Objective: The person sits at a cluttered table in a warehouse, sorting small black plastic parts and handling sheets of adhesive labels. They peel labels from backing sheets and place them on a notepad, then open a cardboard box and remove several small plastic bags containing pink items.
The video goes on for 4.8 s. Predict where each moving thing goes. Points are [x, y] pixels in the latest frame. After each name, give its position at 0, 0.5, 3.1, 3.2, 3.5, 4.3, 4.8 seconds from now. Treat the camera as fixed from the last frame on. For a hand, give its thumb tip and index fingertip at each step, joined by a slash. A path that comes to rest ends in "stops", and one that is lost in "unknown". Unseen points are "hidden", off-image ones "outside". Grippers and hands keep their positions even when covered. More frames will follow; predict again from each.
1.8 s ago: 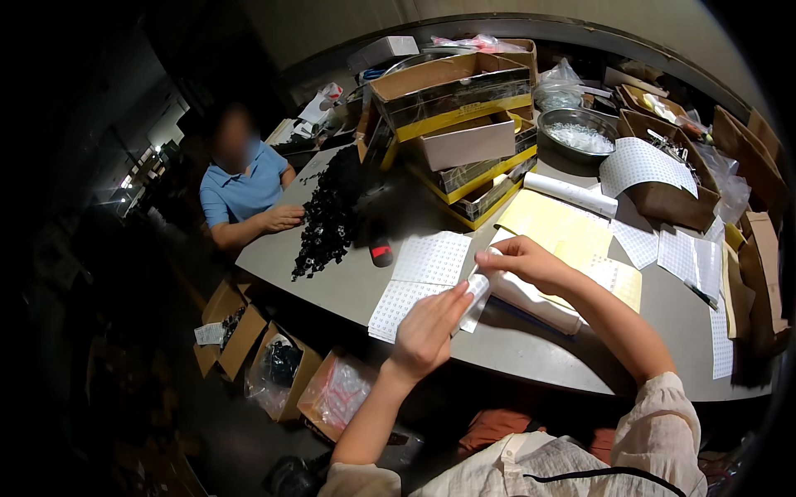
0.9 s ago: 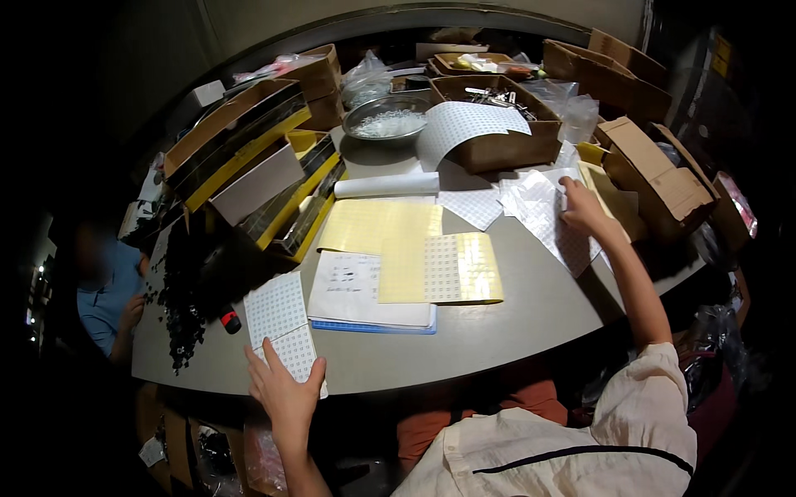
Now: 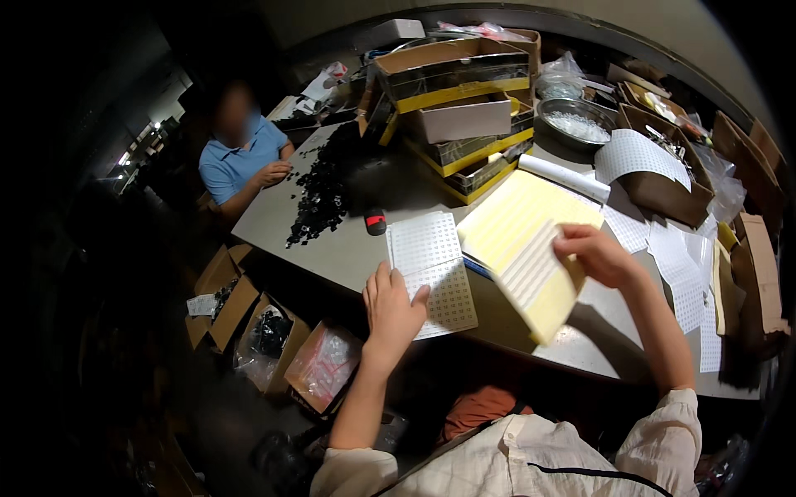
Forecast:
yellow backing sheet with a band of labels: [539, 276] [449, 275] hidden hidden hidden [481, 305] [474, 296]
stack of white label sheets: [430, 273] [373, 245] stops
creased white label sheets: hidden hidden [508, 255] [507, 255] [501, 253] [465, 237] [465, 237]
left hand: [423, 292]/[399, 274] [402, 292]/[388, 270] [583, 345]/[587, 290] [583, 344]/[586, 289] [577, 341]/[583, 299] [409, 265]/[408, 262] [412, 255]/[412, 256]
right hand: [555, 242]/[542, 243] [471, 251]/[459, 254] [600, 305]/[592, 286] [604, 306]/[596, 287] [660, 312]/[657, 288] [494, 285]/[471, 282] [485, 279]/[463, 278]

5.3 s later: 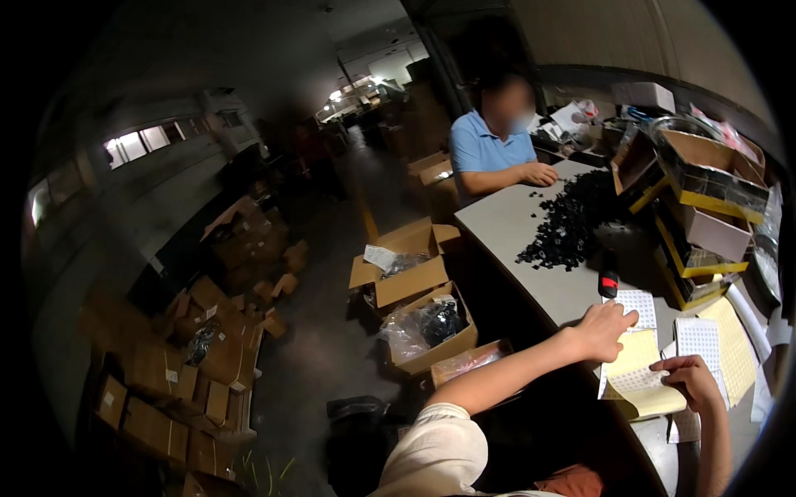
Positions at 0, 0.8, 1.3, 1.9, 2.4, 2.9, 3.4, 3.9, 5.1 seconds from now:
yellow backing sheet with a band of labels: [638, 378] [637, 384] [640, 384] [637, 375] [626, 364] [619, 372] [600, 337] [615, 373] [592, 371]
left hand: [615, 343]/[624, 321] [621, 357]/[617, 345] [622, 357]/[618, 347] [615, 357]/[613, 344] [616, 381]/[611, 357] [624, 416]/[606, 368] [604, 397]/[595, 361] [594, 398]/[594, 375] [570, 414]/[566, 398]
right hand: [666, 381]/[656, 369] [647, 345]/[643, 337] [623, 335]/[617, 322] [626, 321]/[627, 314] [625, 314]/[625, 305] [616, 322]/[618, 313] [610, 320]/[614, 306] [622, 326]/[622, 313] [610, 329]/[613, 318]

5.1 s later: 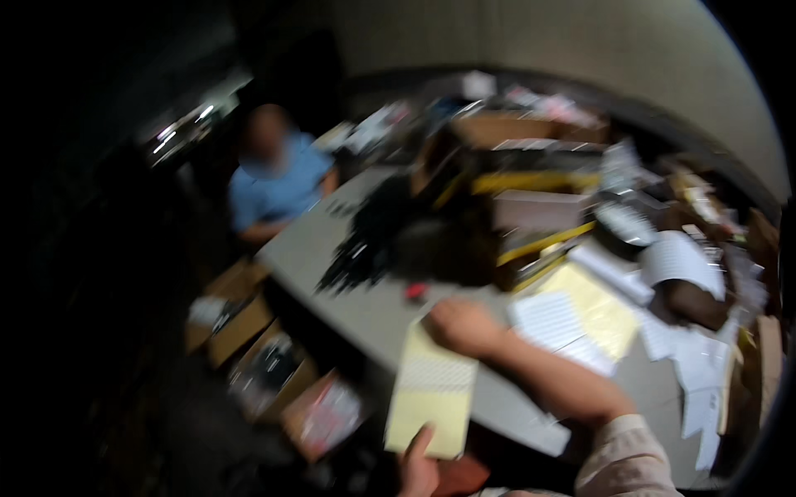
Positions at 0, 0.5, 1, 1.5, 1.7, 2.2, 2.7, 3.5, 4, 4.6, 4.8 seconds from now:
yellow backing sheet with a band of labels: [435, 379] [413, 379] [395, 370] [402, 352] [394, 363] [400, 377] [415, 381] [422, 385] [420, 392] [421, 413] [444, 418]
left hand: [429, 428]/[420, 411] [397, 411]/[391, 397] [365, 403]/[360, 392] [381, 380]/[375, 369] [366, 385]/[360, 373] [373, 404]/[365, 389] [388, 412]/[378, 394] [384, 417]/[381, 391] [370, 409]/[361, 384] [388, 422]/[377, 396] [397, 421]/[394, 397]
right hand: [441, 332]/[441, 319] [437, 327]/[440, 316] [443, 348]/[423, 319] [439, 325]/[434, 303] [432, 335]/[433, 316] [432, 325]/[427, 306] [441, 307]/[439, 308] [447, 305]/[447, 309] [442, 313]/[441, 314] [423, 353]/[410, 339] [412, 403]/[411, 392]

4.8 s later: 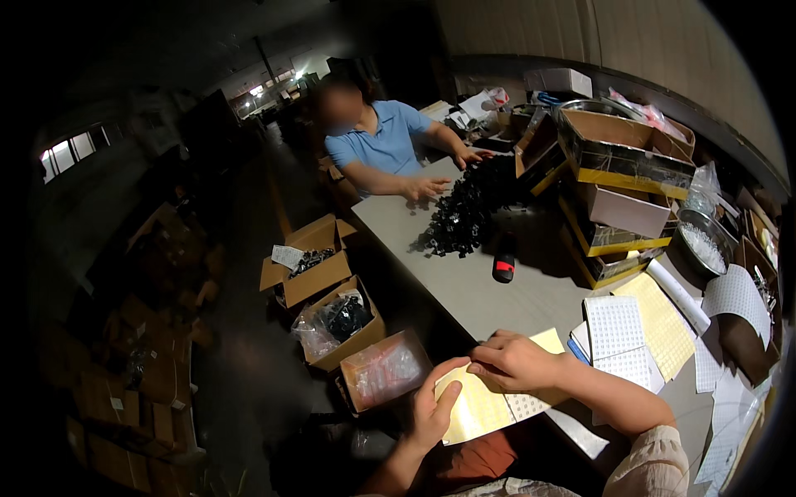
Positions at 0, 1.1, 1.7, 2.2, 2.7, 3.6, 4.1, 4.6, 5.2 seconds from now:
yellow backing sheet with a band of labels: [500, 391] [470, 357] [479, 362] [487, 357] [496, 346] [497, 347] [497, 348] [496, 348] [479, 368]
left hand: [457, 384]/[461, 362] [429, 370]/[428, 351] [439, 374]/[438, 357] [441, 386]/[442, 374] [456, 398]/[448, 383] [498, 417]/[491, 416] [485, 456]/[473, 455] outside outside
right hand: [476, 370]/[478, 360] [488, 367]/[462, 341] [484, 380]/[456, 368] [500, 383]/[463, 370] [503, 385]/[472, 373] [503, 386]/[474, 376] [509, 386]/[476, 377] [509, 385]/[472, 374] [502, 379]/[462, 362]

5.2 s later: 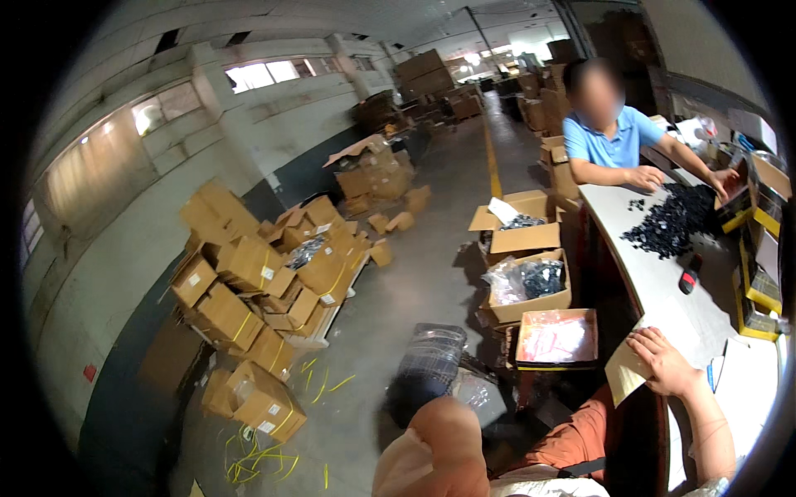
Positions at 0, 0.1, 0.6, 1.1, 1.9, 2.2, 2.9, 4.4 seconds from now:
yellow backing sheet with a band of labels: [639, 355] [638, 354] [631, 356] [636, 357] [652, 344] [652, 344] [653, 342] hidden
left hand: [412, 372]/[415, 366] [408, 374]/[412, 368] [424, 419]/[430, 410] outside/[496, 488] [596, 432]/[593, 404] [605, 435]/[590, 418] [618, 418]/[611, 387] [669, 435]/[671, 421]
right hand: [648, 377]/[631, 342] [648, 376]/[632, 340] [633, 375]/[619, 340] [641, 378]/[626, 339] [638, 378]/[625, 345] [637, 380]/[627, 354] [639, 379]/[626, 355] [648, 336]/[651, 317]

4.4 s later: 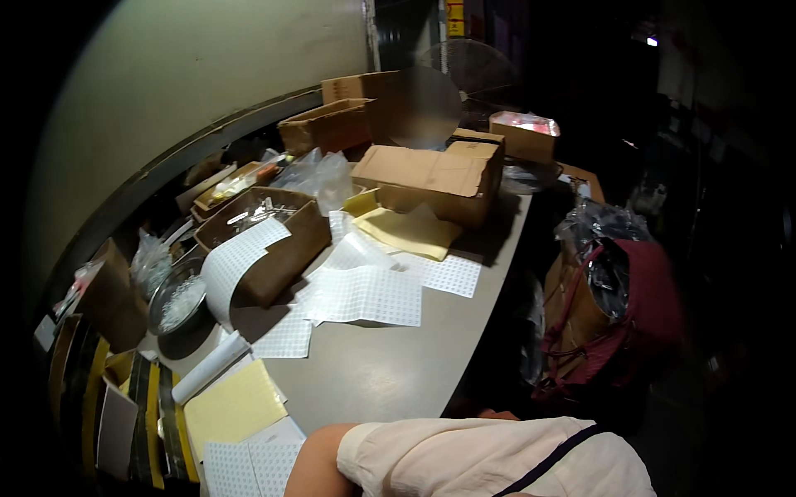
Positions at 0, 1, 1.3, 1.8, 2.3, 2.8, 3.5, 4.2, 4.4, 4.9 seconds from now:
creased white label sheets: [246, 470] [246, 470] [246, 470] [246, 470] [246, 470] [265, 471] outside outside outside outside
left hand: [325, 488]/[312, 492] outside unknown
right hand: outside outside outside outside [233, 458]/[215, 429] [246, 450]/[221, 421] outside outside outside [238, 463]/[219, 445]

